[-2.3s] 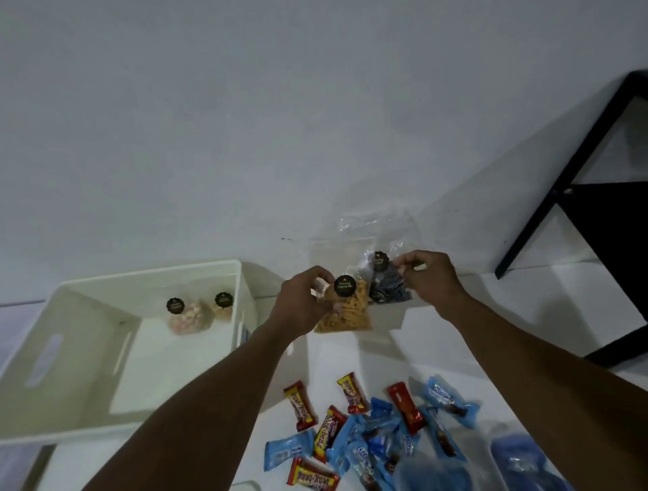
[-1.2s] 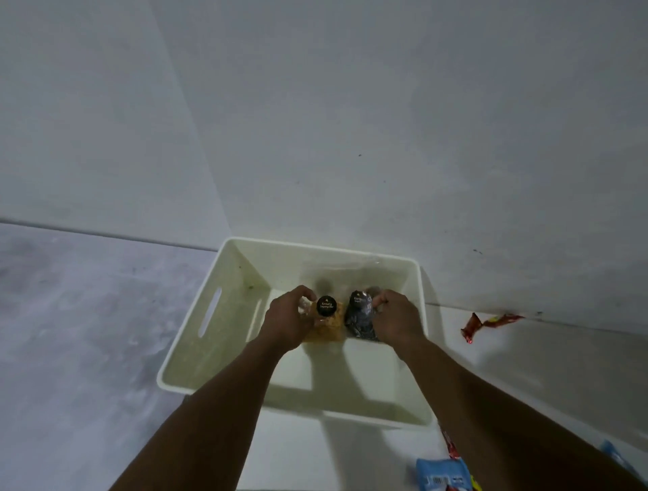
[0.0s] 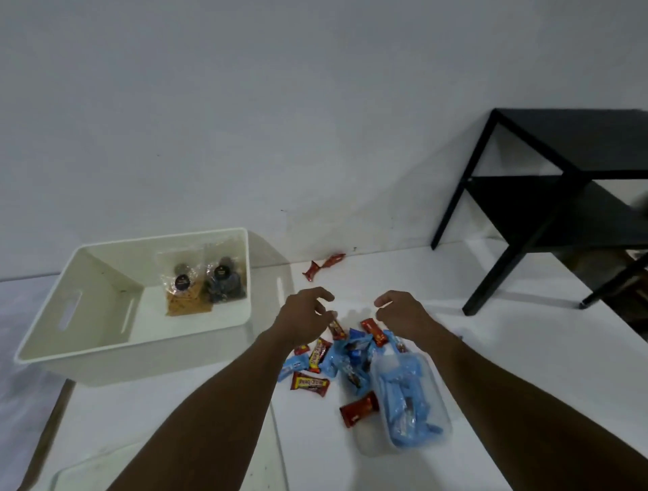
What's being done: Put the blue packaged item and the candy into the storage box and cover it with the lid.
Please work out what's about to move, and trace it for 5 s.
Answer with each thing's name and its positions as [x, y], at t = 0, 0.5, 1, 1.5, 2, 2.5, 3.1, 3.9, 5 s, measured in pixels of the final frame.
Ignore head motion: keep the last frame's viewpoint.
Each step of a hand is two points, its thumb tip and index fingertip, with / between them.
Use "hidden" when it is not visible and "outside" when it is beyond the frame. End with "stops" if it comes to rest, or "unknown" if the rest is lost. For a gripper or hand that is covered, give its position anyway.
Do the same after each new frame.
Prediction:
clear tub of light blue packets: [409, 400] [392, 403] [393, 381] [451, 367] [425, 343] [255, 240] [129, 303] [114, 316] [118, 320]
clear tub of dark blue packets: [455, 368] [455, 368] [455, 368] [465, 398] [436, 372] [267, 277] [130, 335] hidden [146, 329]
left hand: [336, 312]/[334, 301] [402, 379]/[393, 361] [414, 379]/[404, 361] [470, 375]/[458, 347] [444, 355]/[427, 327] [251, 254]/[236, 213] [98, 311]/[95, 280] [143, 310]/[137, 285] [375, 378]/[353, 330]
right hand: [379, 316]/[375, 311] [469, 377]/[458, 371] [441, 374]/[434, 368] [493, 370]/[490, 352] [460, 336]/[457, 323] [276, 235]/[274, 213] [123, 301]/[130, 283] [168, 295]/[166, 293] [377, 352]/[372, 325]

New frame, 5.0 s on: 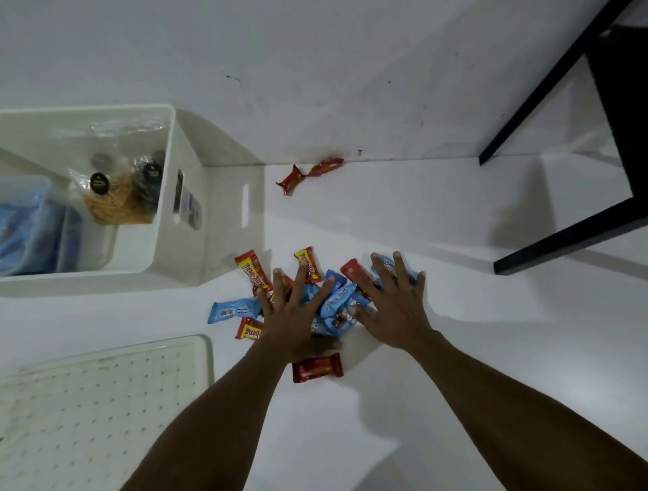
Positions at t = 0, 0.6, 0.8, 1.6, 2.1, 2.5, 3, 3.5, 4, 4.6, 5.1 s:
handful of blue and yellow candy bars: [302, 304] [302, 289] [284, 293] [87, 209] [131, 224] [111, 235] stops
handful of mostly blue candy bars: [367, 283] [369, 294] [374, 284] [113, 208] [132, 225] [145, 241] stops
handful of red, yellow and blue candy bars: [246, 306] [246, 306] [246, 306] [246, 306] [246, 306] [246, 306] [267, 309] [280, 243] [280, 201] [290, 217] [287, 259]
handful of blue and red candy bars: [333, 302] [333, 302] [333, 302] [333, 302] [333, 302] [333, 302] [321, 300] [322, 249] [322, 212] [328, 224] [327, 265]
left hand: [343, 341]/[328, 275] [312, 305]/[323, 272] [299, 304]/[308, 268] [52, 222]/[43, 191] [80, 215]/[81, 186] [162, 273]/[159, 241] [275, 344]/[266, 278] [297, 263]/[294, 227] [300, 224]/[295, 182] [298, 229]/[291, 212] [290, 277]/[283, 263]
right hand: [354, 306]/[357, 270] [382, 297]/[374, 277] [383, 285]/[376, 263] [98, 201]/[76, 175] [93, 203]/[93, 176] [219, 259]/[243, 227] [295, 340]/[313, 279] [305, 259]/[317, 231] [309, 218]/[321, 188] [314, 225]/[327, 202] [300, 279]/[325, 242]

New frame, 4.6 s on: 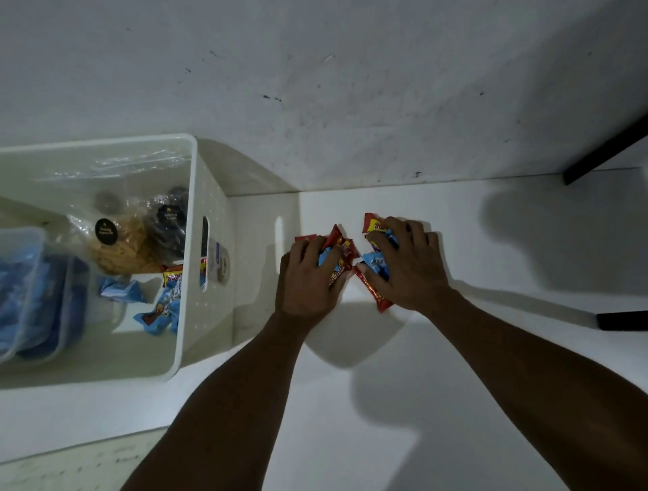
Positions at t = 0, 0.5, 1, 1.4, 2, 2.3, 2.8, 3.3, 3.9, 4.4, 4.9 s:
handful of red, yellow and blue candy bars: [332, 255] [332, 310] [329, 320] [328, 327] [308, 350] [309, 349] [79, 276] [68, 342] stops
handful of blue and red candy bars: [377, 260] [381, 313] [381, 315] [386, 310] [379, 319] [384, 319] [185, 241] [126, 280] [123, 319] stops
white perforated lid: [81, 468] [81, 468] [81, 468] [81, 468] [81, 468] [81, 468] [81, 468] [81, 468] [81, 468] [81, 468] outside
left hand: [345, 273]/[334, 250] [340, 336]/[329, 317] [331, 344]/[325, 322] [332, 351]/[326, 321] [311, 377]/[308, 349] [314, 375]/[308, 342] [90, 297]/[72, 259] [93, 297]/[84, 250] outside/[3, 313] outside outside
right hand: [364, 267]/[377, 236] [355, 342]/[378, 288] [372, 347]/[380, 318] [387, 335]/[391, 309] [382, 344]/[385, 316] [383, 350]/[387, 317] [148, 302]/[150, 265] [77, 279]/[92, 260] [53, 353]/[31, 364] outside outside

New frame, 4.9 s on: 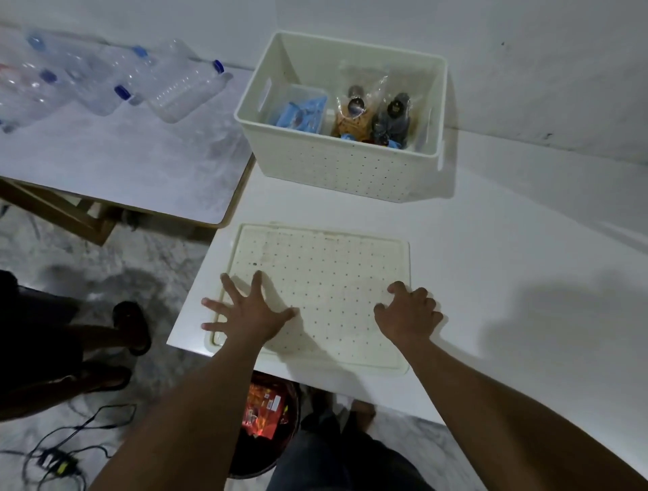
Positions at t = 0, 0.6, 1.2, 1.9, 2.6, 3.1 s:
white perforated lid: [316, 296] [341, 272] [377, 160] [350, 65] [343, 88] [348, 86]
left hand: [300, 309]/[258, 274] [306, 268]/[255, 241] [322, 162]/[269, 130] [300, 72]/[263, 50] [307, 90]/[275, 70] [364, 149]/[360, 125]
right hand: [381, 308]/[390, 293] [404, 278]/[420, 265] [456, 188]/[482, 167] [418, 93]/[438, 77] [408, 112]/[426, 98] [405, 159]/[408, 144]

